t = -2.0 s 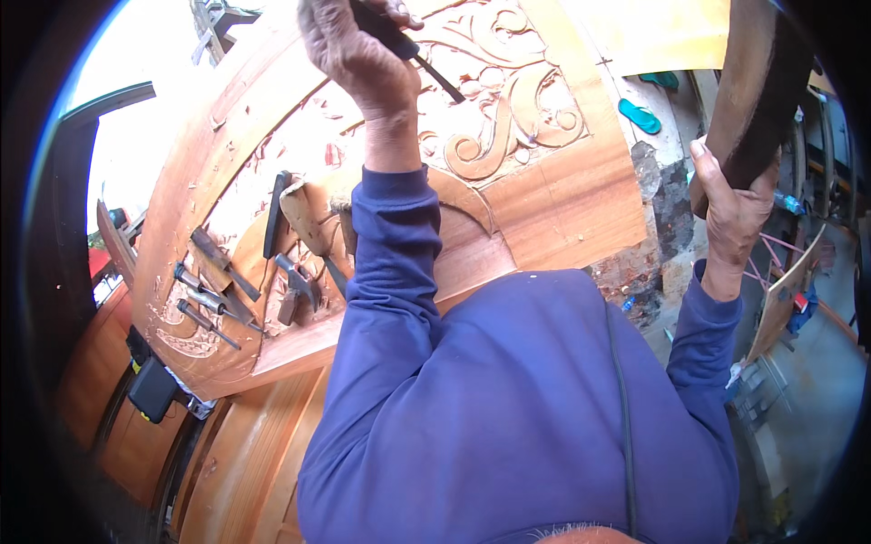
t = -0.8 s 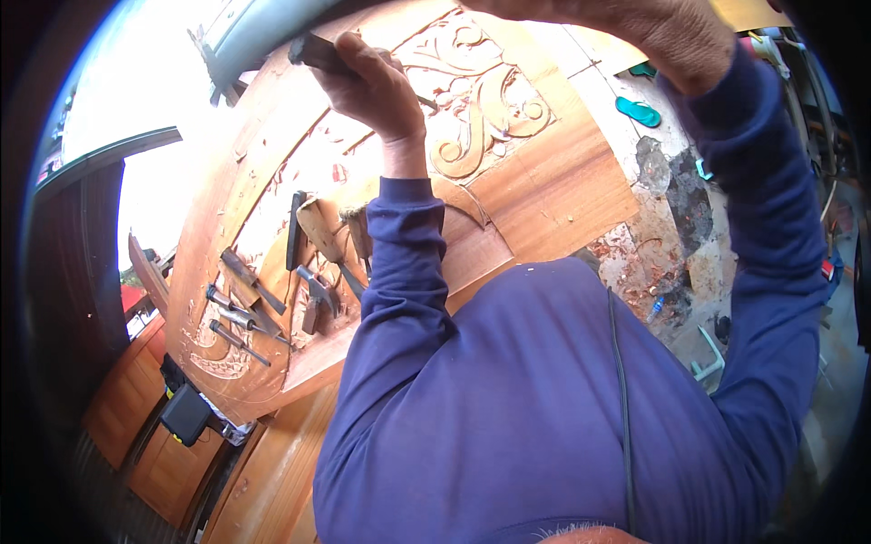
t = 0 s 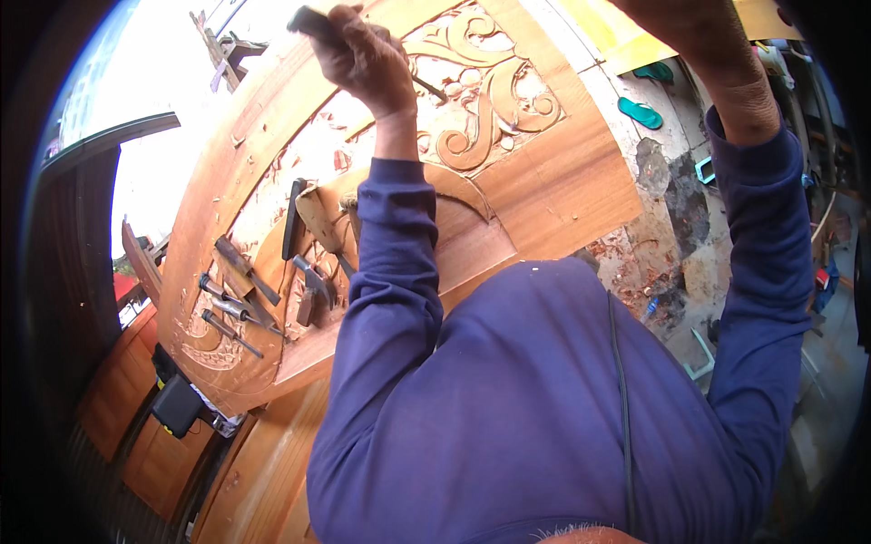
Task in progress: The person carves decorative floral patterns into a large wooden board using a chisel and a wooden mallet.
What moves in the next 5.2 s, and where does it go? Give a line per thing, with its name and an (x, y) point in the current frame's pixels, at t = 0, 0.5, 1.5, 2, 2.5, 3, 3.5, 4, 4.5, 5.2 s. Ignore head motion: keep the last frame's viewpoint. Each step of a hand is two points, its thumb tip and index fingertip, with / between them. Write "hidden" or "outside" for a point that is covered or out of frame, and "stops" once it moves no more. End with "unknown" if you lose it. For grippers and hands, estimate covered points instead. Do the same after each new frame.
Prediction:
black-handled carving chisel: (370, 58) (369, 61) (402, 58) (383, 62) (539, 111) (524, 114) (508, 104) (496, 87) (485, 68) (510, 185)
dark wooden block mallet: hidden hidden hidden (337, 13) (678, 109) (702, 165) (720, 162) (674, 103) (733, 116) (698, 177)
left hand: (341, 16)/(356, 16) (344, 23)/(363, 21) outside (359, 26)/(398, 19) (577, 129)/(558, 87) (604, 144)/(568, 110) (585, 136)/(539, 101) (565, 103)/(522, 80) (537, 66)/(500, 41) (549, 223)/(534, 203)

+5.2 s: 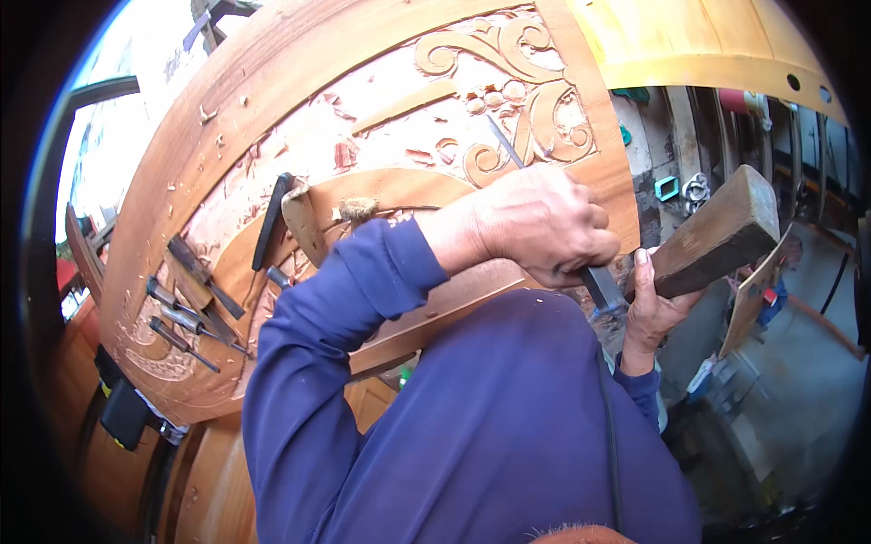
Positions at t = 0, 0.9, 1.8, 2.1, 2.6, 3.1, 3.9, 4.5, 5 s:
black-handled carving chisel: (555, 220) (558, 170) (549, 191) (550, 191) (552, 182) (561, 144) (586, 138) (572, 108) (518, 11)
dark wooden block mallet: (710, 238) (733, 351) (716, 245) (720, 257) (730, 257) (683, 226) (739, 210) (790, 271) (714, 123)
left hand: (587, 264)/(582, 246) (599, 205)/(558, 184) (582, 234)/(569, 223) (580, 239)/(567, 220) (602, 205)/(562, 203) (609, 174)/(587, 162) (638, 148)/(617, 147) (636, 100)/(605, 108) (601, 14)/(584, 28)
right hand: (643, 258)/(692, 245) (670, 279)/(715, 272) (644, 256)/(689, 253) (646, 260)/(693, 258) (651, 259)/(702, 252) (655, 245)/(688, 234) (666, 226)/(723, 217) (711, 209)/(750, 204) (655, 179)/(717, 152)

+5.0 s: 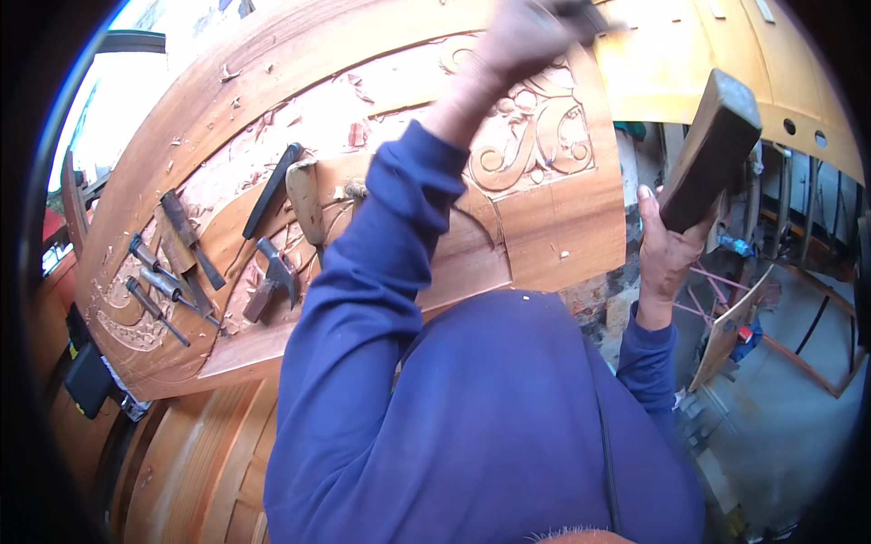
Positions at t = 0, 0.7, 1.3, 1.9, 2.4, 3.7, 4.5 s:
black-handled carving chisel: (551, 27) (529, 69) (549, 53) (449, 216) (493, 145) (572, 64) (608, 135)
dark wooden block mallet: (708, 152) (709, 182) (740, 149) (646, 202) (642, 201) (716, 113) (669, 233)
left hand: (622, 41)/(604, 52) outside outside/(561, 17) (403, 236)/(448, 169) (482, 115)/(491, 89) (584, 14)/(587, 36) (675, 177)/(662, 149)
right hand: (648, 199)/(708, 178) (657, 216)/(697, 196) (720, 145)/(765, 108) (620, 243)/(630, 208) (617, 242)/(625, 204) (713, 120)/(733, 63) (634, 258)/(670, 233)

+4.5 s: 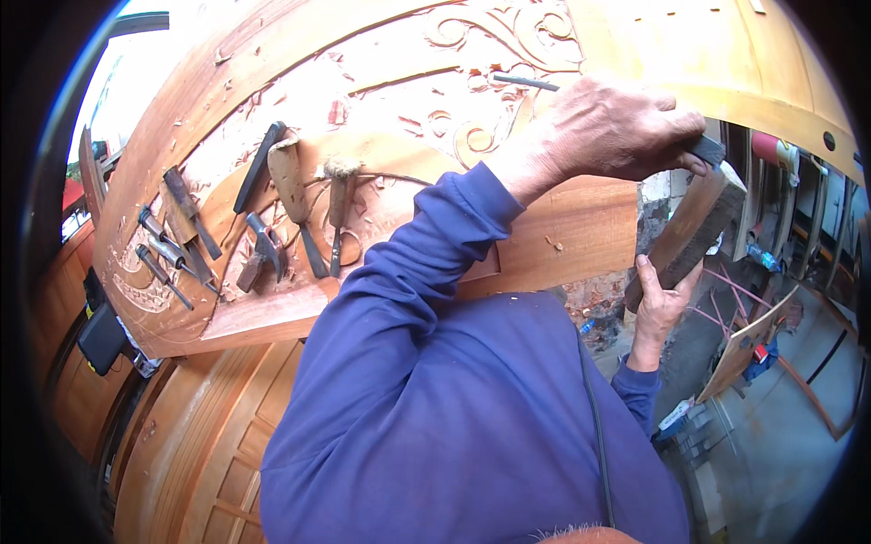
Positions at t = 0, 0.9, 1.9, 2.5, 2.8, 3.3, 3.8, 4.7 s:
black-handled carving chisel: (612, 113) (583, 87) (307, 230) (437, 197) (438, 163) (444, 134) (440, 129) (437, 119)
dark wooden block mallet: (687, 234) (719, 137) (558, 219) (665, 243) (691, 269) (685, 275) (694, 271) (699, 271)
left hand: (692, 170)/(679, 134) (660, 154)/(644, 102) (331, 189)/(306, 176) (399, 160)/(444, 98) (405, 101)/(443, 119) (394, 78)/(435, 90) (380, 78)/(446, 81) (373, 65)/(432, 79)
right hand: (645, 258)/(689, 235) (679, 196)/(736, 171) (570, 264)/(607, 216) (630, 280)/(668, 238) (644, 291)/(683, 265) (640, 297)/(676, 271) (650, 293)/(680, 269) (656, 293)/(686, 269)

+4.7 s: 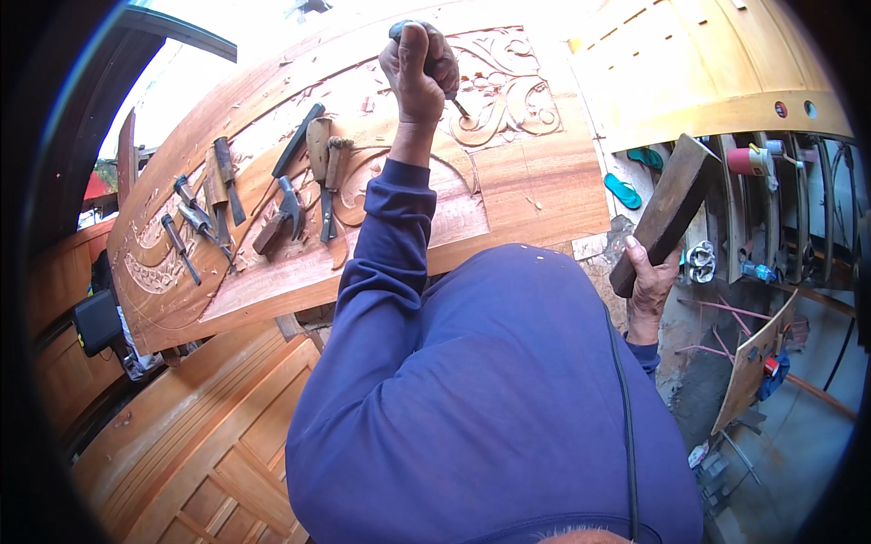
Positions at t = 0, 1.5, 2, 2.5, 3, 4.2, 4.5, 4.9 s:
black-handled carving chisel: (433, 69) (440, 76) (432, 65) (449, 69) (455, 71) (356, 123) (452, 189) (501, 174)
dark wooden block mallet: (667, 212) (467, 22) (657, 14) (493, 2) (662, 44) (657, 217) (606, 292) (613, 270)
left hand: (404, 30)/(431, 54) (453, 34)/(447, 63) (459, 31)/(445, 58) (495, 50)/(475, 68) (483, 37)/(467, 70) (357, 78)/(397, 106) (489, 167)/(469, 151) (536, 148)/(518, 115)
right hand: (632, 240)/(656, 219) (557, 51)/outside (621, 55)/outside (563, 47)/outside (624, 85)/(661, 24) (632, 240)/(656, 222) (602, 316)/(611, 304) (609, 296)/(618, 280)

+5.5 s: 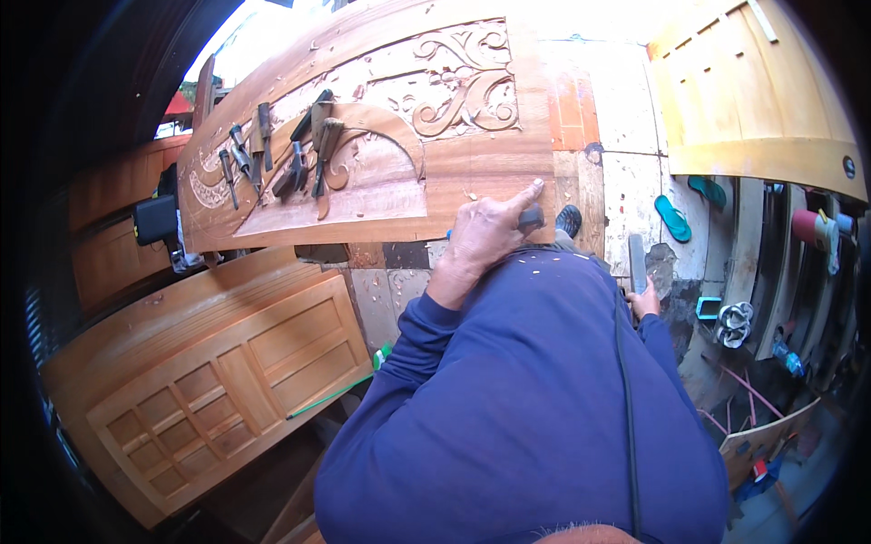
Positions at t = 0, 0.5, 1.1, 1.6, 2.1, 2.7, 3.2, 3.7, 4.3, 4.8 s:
black-handled carving chisel: (497, 224) (539, 204) (477, 199) (478, 158) (471, 144) (443, 71) (461, 67) (485, 65) (506, 75) (545, 66)
dark wooden block mallet: (638, 267) (689, 252) (650, 255) (653, 250) (641, 245) (653, 242) (655, 246) (703, 222) (555, 18) (645, 63)
left hand: (539, 225)/(538, 183) (600, 215)/(570, 195) (534, 199)/(500, 197) (527, 176)/(507, 163) (514, 137)/(488, 155) (459, 29)/(444, 74) (482, 32)/(470, 68) (521, 31)/(500, 69) (545, 59)/(526, 74) (598, 63)/(564, 69)
right hand: (628, 296)/(647, 276) (655, 271)/(679, 265) (621, 280)/(644, 273) (612, 271)/(639, 267) (601, 268)/(632, 260) (609, 264)/(637, 255) (609, 265)/(637, 259) (640, 240)/(673, 227) (629, 95)/(598, 24) (627, 118)/(670, 44)

